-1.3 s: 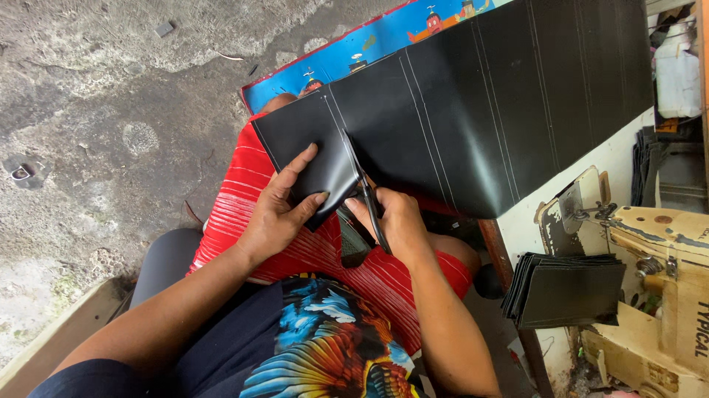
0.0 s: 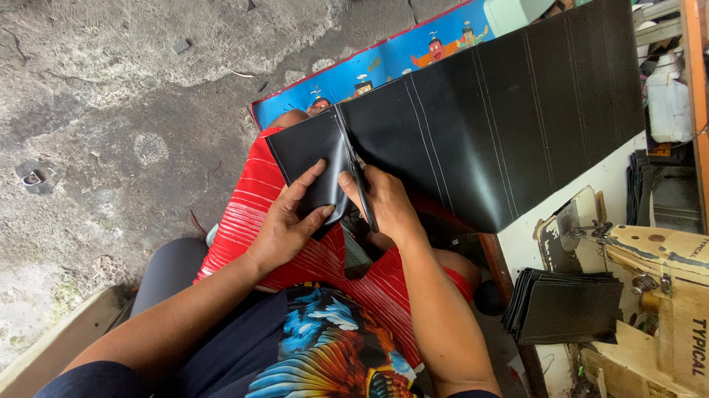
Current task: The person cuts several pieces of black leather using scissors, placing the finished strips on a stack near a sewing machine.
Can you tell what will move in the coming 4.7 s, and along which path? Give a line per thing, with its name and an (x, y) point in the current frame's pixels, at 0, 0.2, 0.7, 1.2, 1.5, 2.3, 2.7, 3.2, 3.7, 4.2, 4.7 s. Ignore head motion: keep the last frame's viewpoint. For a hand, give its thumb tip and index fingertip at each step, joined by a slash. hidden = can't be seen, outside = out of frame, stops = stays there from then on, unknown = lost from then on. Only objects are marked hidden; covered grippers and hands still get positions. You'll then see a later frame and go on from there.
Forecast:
black-handled scissors: (356, 166) (356, 165) (354, 165) (472, 207) outside (497, 337) (422, 297) (412, 282) (414, 278) (417, 276) (412, 269)
large black leather sheet with marked lines: (487, 127) (488, 126) (498, 126) (539, 145) (539, 145) (517, 159) (515, 193) (499, 197) (499, 197) (500, 195) (503, 193)
black leather strip: (310, 160) (310, 160) (307, 165) (376, 222) (545, 309) (575, 323) stops
left hand: (329, 211)/(323, 166) (330, 211)/(322, 167) (329, 216)/(324, 172) (376, 275)/(407, 233) (478, 319)/(506, 331) (412, 204)/(404, 197) (373, 251)/(377, 211) (349, 261)/(356, 236) (352, 262)/(361, 244) (352, 264)/(364, 247) (353, 265)/(367, 244)
right hand: (332, 172)/(354, 197) (334, 173)/(359, 196) (337, 176)/(363, 195) (431, 233)/(435, 232) (614, 344)/(627, 354) (465, 342)/(474, 340) (408, 317)/(412, 311) (398, 300)/(407, 297) (398, 301)/(415, 308) (398, 299)/(420, 313) (393, 292)/(414, 307)

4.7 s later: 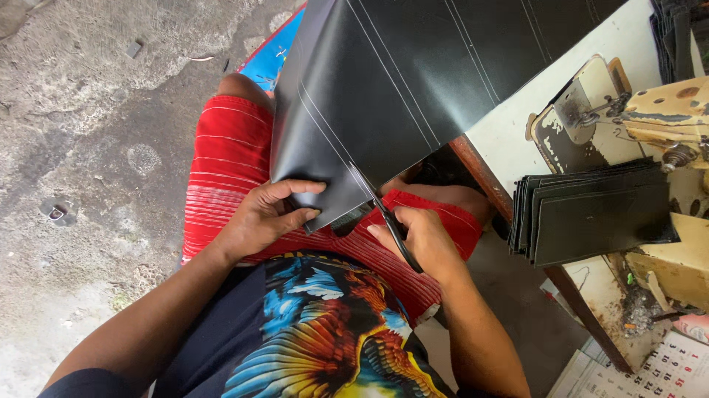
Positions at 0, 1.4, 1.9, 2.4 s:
black-handled scissors: (379, 205) (363, 181) (355, 166) (349, 155)
large black leather sheet with marked lines: (419, 75) (409, 43) (397, 33) (385, 29)
left hand: (314, 216)/(323, 190) (311, 217)/(309, 155) (308, 215)/(304, 155) (300, 192)/(277, 129)
right hand: (362, 233)/(390, 245) (351, 214)/(371, 211) (355, 203)/(367, 198) (350, 191)/(363, 184)

